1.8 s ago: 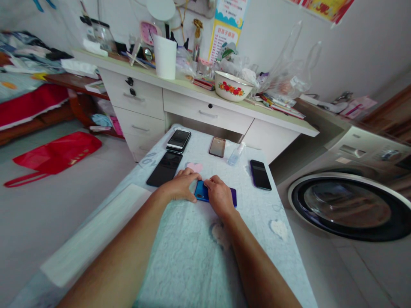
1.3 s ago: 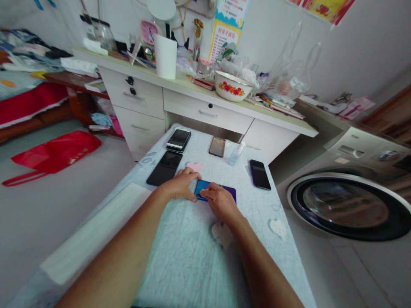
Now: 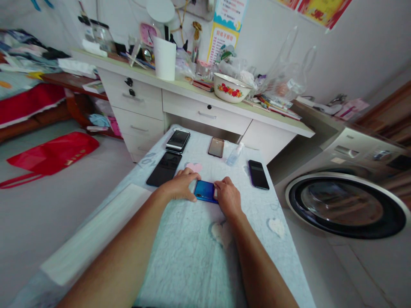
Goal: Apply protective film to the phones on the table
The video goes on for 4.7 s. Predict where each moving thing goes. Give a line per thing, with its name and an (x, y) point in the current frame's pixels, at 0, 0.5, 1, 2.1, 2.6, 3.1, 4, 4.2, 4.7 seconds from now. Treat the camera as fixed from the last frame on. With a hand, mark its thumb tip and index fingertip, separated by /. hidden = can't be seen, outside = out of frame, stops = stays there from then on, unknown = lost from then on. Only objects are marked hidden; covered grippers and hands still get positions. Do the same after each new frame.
small folded cleaning wipe: (210, 187) (211, 188) (209, 195) hidden (211, 189) (226, 187) hidden hidden (208, 198)
right hand: (216, 186)/(213, 187) (214, 190)/(210, 192) (211, 197)/(206, 200) (216, 191)/(212, 193) (214, 191)/(210, 192) (228, 189)/(224, 191) (221, 191)/(218, 192) (217, 193)/(215, 195) (211, 200)/(207, 205)

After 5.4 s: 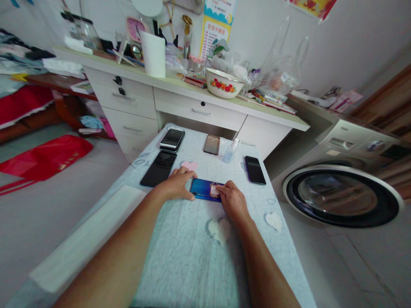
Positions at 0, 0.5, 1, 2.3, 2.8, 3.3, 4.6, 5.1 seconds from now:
small folded cleaning wipe: (217, 188) (220, 188) (210, 187) (230, 186) (230, 199) (231, 194) (224, 192) (220, 185)
right hand: (220, 191)/(215, 191) (224, 188)/(219, 190) (213, 190)/(210, 193) (233, 187)/(228, 190) (233, 200)/(227, 199) (233, 195)/(228, 196) (229, 194)/(221, 195) (224, 186)/(218, 186)

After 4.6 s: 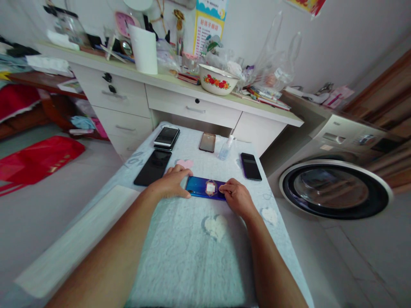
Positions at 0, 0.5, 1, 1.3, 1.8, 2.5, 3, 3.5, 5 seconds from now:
small folded cleaning wipe: (220, 189) (216, 182) (213, 182) (221, 181) (212, 183) (219, 183) (214, 181) (214, 184) (217, 198)
right hand: (224, 190)/(217, 192) (220, 183)/(214, 183) (216, 183)/(211, 183) (223, 182)/(218, 182) (216, 184)/(211, 184) (222, 183)/(217, 184) (217, 182)/(212, 183) (218, 185)/(213, 186) (222, 199)/(216, 203)

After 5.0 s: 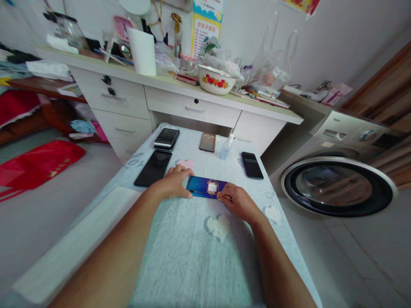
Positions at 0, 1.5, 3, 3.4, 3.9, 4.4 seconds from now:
small folded cleaning wipe: (219, 198) (227, 183) (210, 197) (203, 197) (188, 192) (198, 195)
left hand: (189, 197)/(193, 178) (189, 197)/(194, 178) (189, 197)/(194, 178) (189, 191)/(193, 177) (186, 186)/(193, 178) (187, 187)/(193, 178)
right hand: (224, 198)/(219, 202) (229, 183)/(226, 182) (215, 199)/(209, 201) (207, 197)/(202, 199) (189, 193)/(189, 196) (201, 193)/(199, 195)

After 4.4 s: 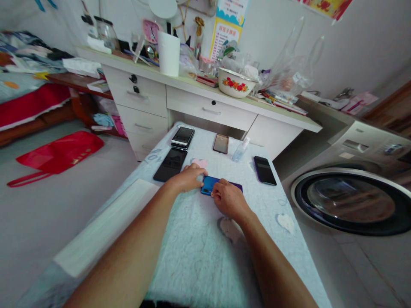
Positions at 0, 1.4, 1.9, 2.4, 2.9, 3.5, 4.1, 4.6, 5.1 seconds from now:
small folded cleaning wipe: (213, 194) (213, 194) (203, 191) (216, 195) (225, 196) (240, 199) (227, 197) (213, 194) (220, 196)
left hand: (202, 185)/(207, 177) (201, 186)/(207, 177) (202, 185)/(207, 178) (201, 185)/(207, 178) (201, 185)/(207, 177) (201, 185)/(206, 178) (203, 190)/(207, 177) (203, 195)/(207, 177) (202, 195)/(207, 177)
right hand: (216, 193)/(213, 195) (216, 194)/(214, 195) (205, 192)/(203, 192) (220, 194)/(218, 196) (229, 196)/(228, 198) (244, 199)/(242, 200) (231, 196)/(230, 198) (215, 194)/(214, 195) (224, 195)/(222, 196)

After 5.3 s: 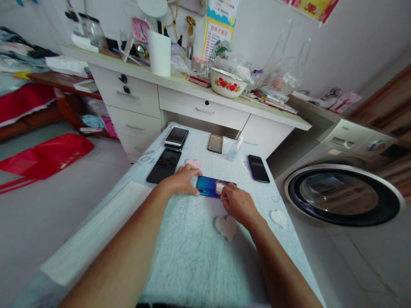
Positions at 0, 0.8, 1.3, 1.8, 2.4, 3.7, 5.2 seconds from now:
small folded cleaning wipe: (222, 197) (241, 200) (218, 197) (218, 188) (214, 190) (208, 195) (202, 190)
left hand: (196, 195)/(202, 177) (196, 194)/(201, 178) (197, 193)/(202, 177) (196, 194)/(201, 177) (196, 193)/(202, 177) (196, 194)/(201, 177) (188, 184)/(201, 177)
right hand: (224, 195)/(223, 196) (244, 199)/(242, 201) (220, 198)/(217, 200) (220, 187)/(218, 191) (217, 192)/(212, 195) (212, 196)/(207, 199) (206, 191)/(202, 195)

